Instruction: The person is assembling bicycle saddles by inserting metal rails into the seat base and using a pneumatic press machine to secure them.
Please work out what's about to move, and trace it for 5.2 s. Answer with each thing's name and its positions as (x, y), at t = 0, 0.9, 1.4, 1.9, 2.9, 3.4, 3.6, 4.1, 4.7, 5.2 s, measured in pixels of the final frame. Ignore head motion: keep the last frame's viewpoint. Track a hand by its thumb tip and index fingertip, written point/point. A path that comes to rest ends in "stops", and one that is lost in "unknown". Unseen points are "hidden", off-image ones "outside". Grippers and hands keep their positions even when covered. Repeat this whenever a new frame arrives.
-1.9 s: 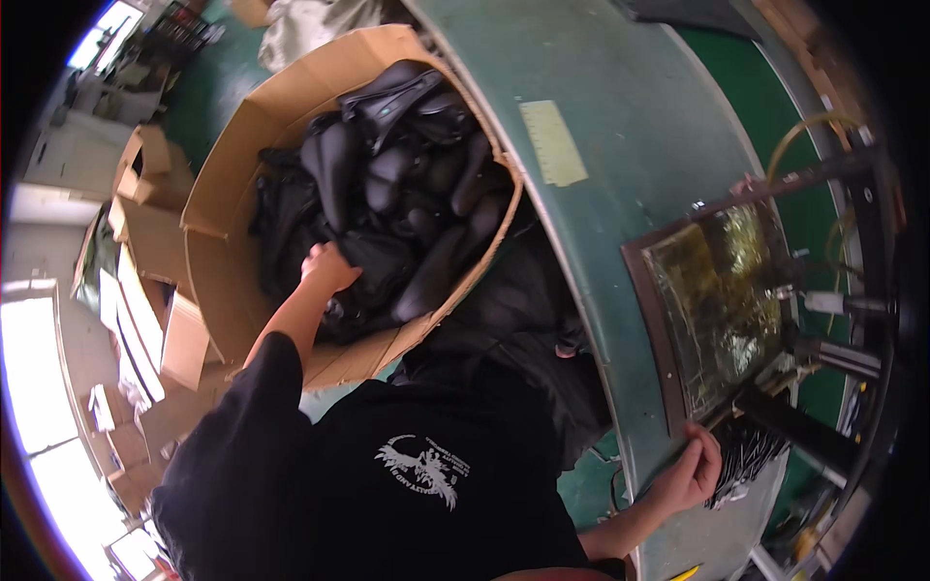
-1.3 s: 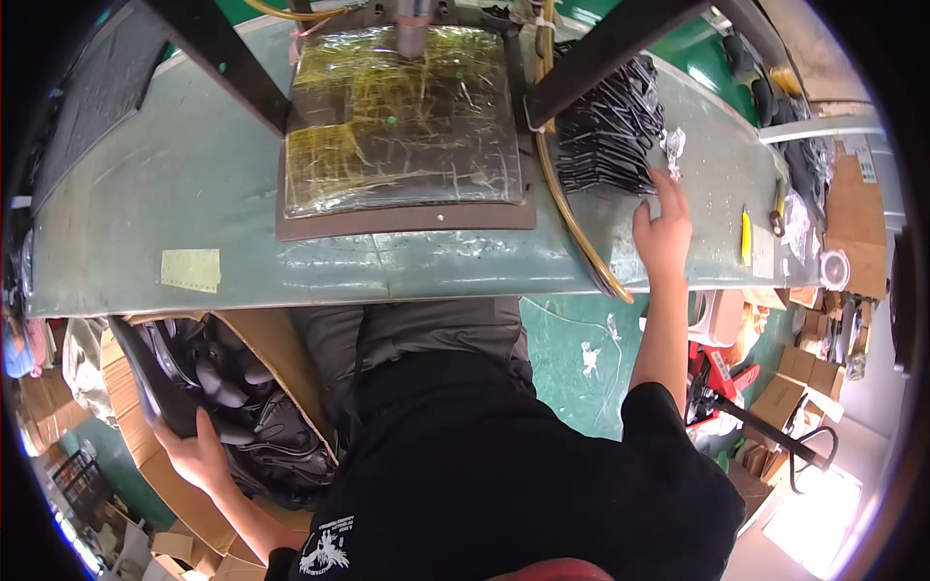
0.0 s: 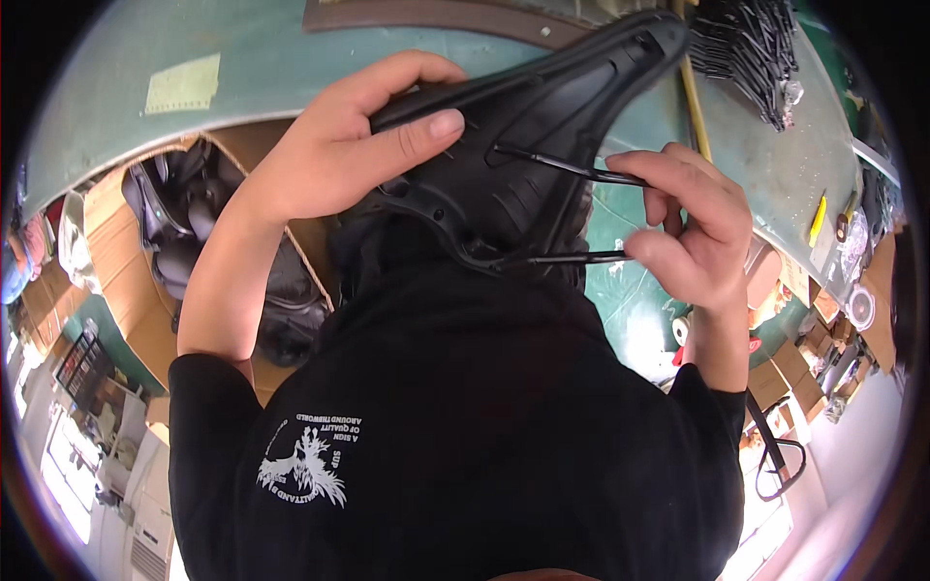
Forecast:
black bicycle saddle: (520, 157) (521, 212) outside outside hidden hidden hidden hidden hidden hidden
black bicycle saddle: hidden hidden hidden hidden hidden hidden hidden (299, 292) (317, 84) (445, 83)
black metal saddle rail: (596, 211) (549, 246) outside outside hidden hidden hidden hidden hidden hidden
black metal saddle rail: hidden hidden hidden hidden hidden (747, 89) (739, 81) (796, 123) (741, 118) (627, 105)
left hand: (448, 125)/(459, 90) (466, 203)/(512, 148) outside outside (187, 53)/(215, 32) (276, 224)/(253, 240) (295, 237)/(270, 248) (283, 280)/(267, 286) (285, 100)/(294, 84) (404, 40)/outside
right hand: (606, 240)/(622, 157) (527, 236)/(516, 217) outside outside unknown

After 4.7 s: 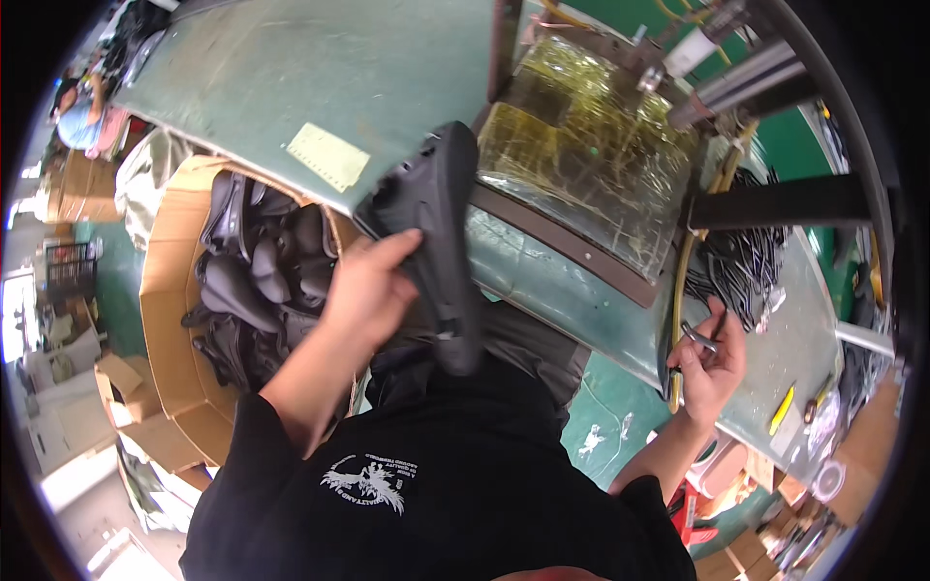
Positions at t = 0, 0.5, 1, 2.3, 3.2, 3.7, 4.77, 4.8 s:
black bicycle saddle: (433, 232) (514, 277) (543, 335) (532, 366) (582, 219) (618, 155) (802, 299) (813, 290)
black metal saddle rail: (700, 334) (618, 323) (567, 370) (537, 397) (596, 193) (640, 127) hidden hidden
left hand: (410, 233)/(416, 221) (501, 236)/(534, 195) (497, 311)/(519, 273) (501, 346)/(523, 328) (522, 194)/(524, 188) (617, 141)/(594, 140) (514, 228)/(532, 219) (499, 230)/(515, 220)
right hand: (680, 347)/(716, 300) (645, 326)/(651, 303) (588, 365)/(589, 343) (545, 389)/(546, 377) (593, 260)/(635, 216) (622, 171)/(642, 154) (761, 300)/(757, 302) (783, 295)/(771, 298)

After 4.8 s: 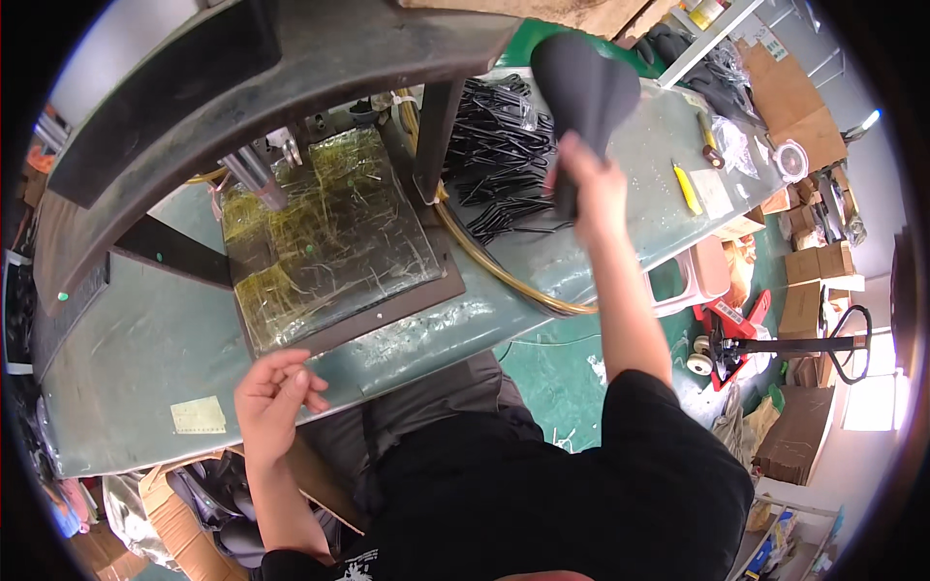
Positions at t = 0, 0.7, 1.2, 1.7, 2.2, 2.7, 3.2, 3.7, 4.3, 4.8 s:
black bicycle saddle with green sticker: hidden hidden (255, 487) (239, 516) (280, 383) (352, 408) (404, 429) (415, 434) (405, 431) (335, 256)
black metal saddle rail: hidden (533, 213) (538, 212) (588, 204) (499, 248) (415, 385) (438, 431) (435, 457) (420, 447) (329, 230)
left hand: (298, 373)/(304, 353) (296, 480)/(272, 497) (294, 480)/(279, 491) (202, 512)/(201, 531) (398, 368)/(376, 342) (317, 399)/(303, 376) (351, 435)/(363, 400) (364, 445)/(381, 410) (374, 439)/(376, 403) (313, 269)/(297, 262)
right hand: (562, 142)/(562, 154) (573, 221)/(551, 187) (565, 215)/(553, 186) (611, 226)/(598, 193) (523, 293)/(513, 237) (445, 407)/(409, 346) (440, 407)/(426, 400) (442, 439)/(424, 433) (413, 445)/(402, 435) (355, 258)/(357, 225)

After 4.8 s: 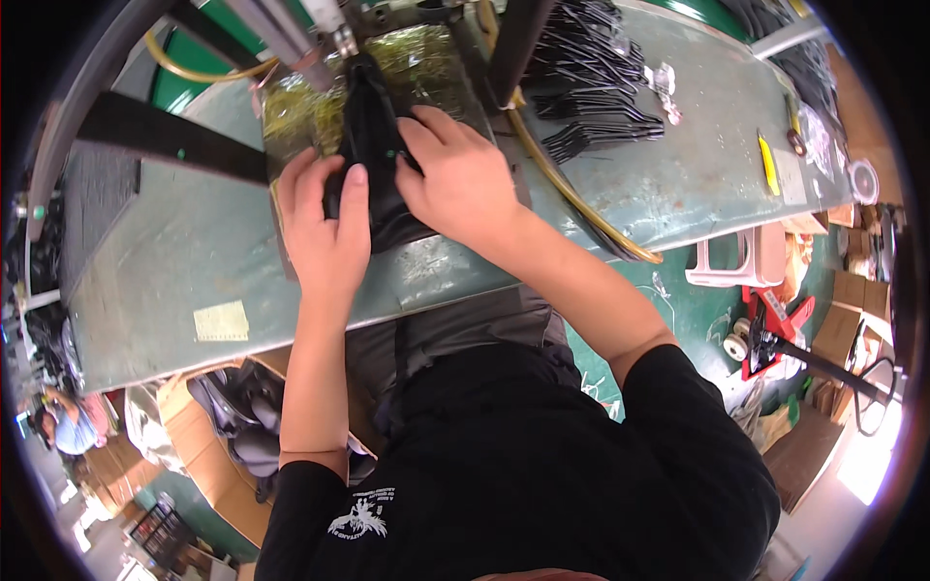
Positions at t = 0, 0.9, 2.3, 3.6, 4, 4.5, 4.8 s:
black bicycle saddle: hidden hidden hidden (337, 258) (375, 285) (441, 342) (433, 357)
black metal saddle rail: hidden hidden hidden (622, 122) (471, 268) (478, 353) (467, 384)
left hand: (351, 170)/(333, 163) (341, 145)/(306, 132) (317, 394)/(287, 418) (294, 322)/(283, 297) (338, 262)/(325, 214) (399, 341)/(390, 326) (383, 350)/(400, 330)
right hand: (402, 160)/(407, 124) (376, 139)/(417, 86) (644, 139)/(634, 93) (669, 161)/(656, 111) (502, 281)/(485, 226) (493, 330)/(467, 319) (495, 357)/(462, 349)

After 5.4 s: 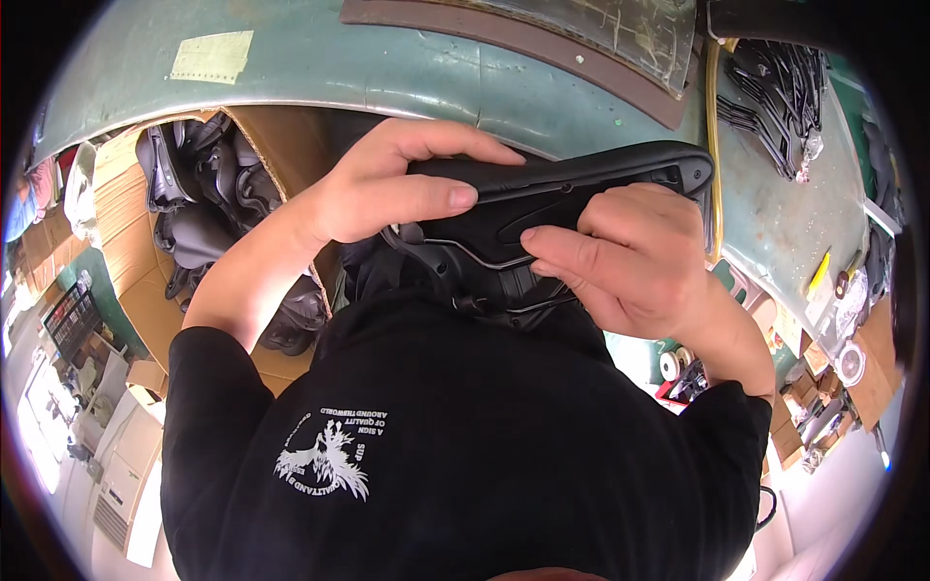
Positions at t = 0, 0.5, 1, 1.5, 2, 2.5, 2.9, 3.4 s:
black bicycle saddle: (516, 229) (514, 226) outside outside outside (618, 106) hidden hidden
black metal saddle rail: (535, 279) (533, 257) outside outside outside hidden hidden hidden
left hand: (461, 200)/(513, 161) (486, 181)/(524, 147) outside outside outside (589, 38)/(597, 6) (300, 91)/(372, 31) (248, 207)/(240, 229)
right hand: (549, 266)/(539, 240) (541, 228)/(533, 211) outside outside outside (704, 87)/(731, 39) (876, 182)/(857, 162) (789, 170)/(795, 128)

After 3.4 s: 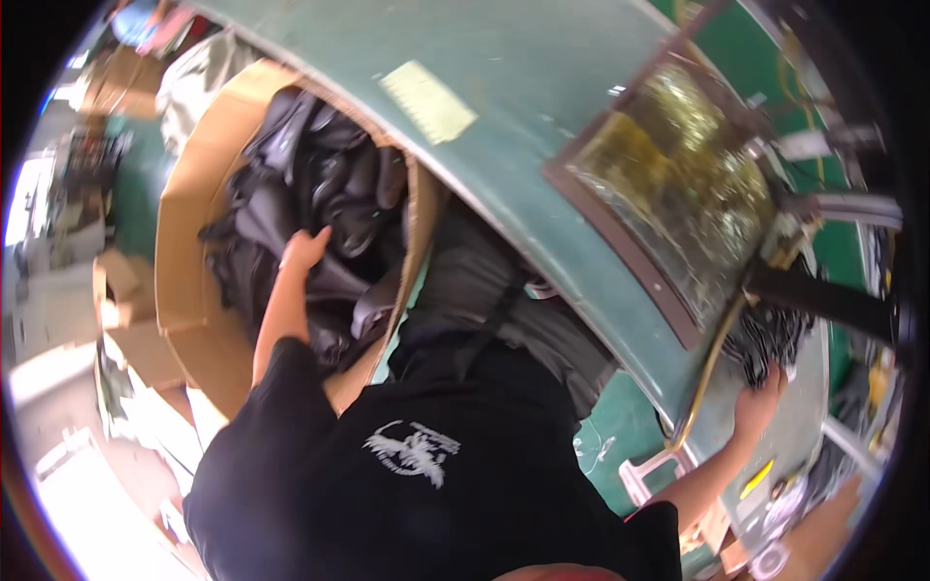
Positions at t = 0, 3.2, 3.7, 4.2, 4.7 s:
black bicycle saddle: hidden hidden hidden (354, 279) (549, 307)
black metal saddle rail: hidden hidden hidden (763, 573) (636, 349)
left hand: (328, 229)/(304, 238) (401, 293)/(402, 268) (402, 293)/(402, 267) (324, 286)/(347, 252) (480, 274)/(531, 246)

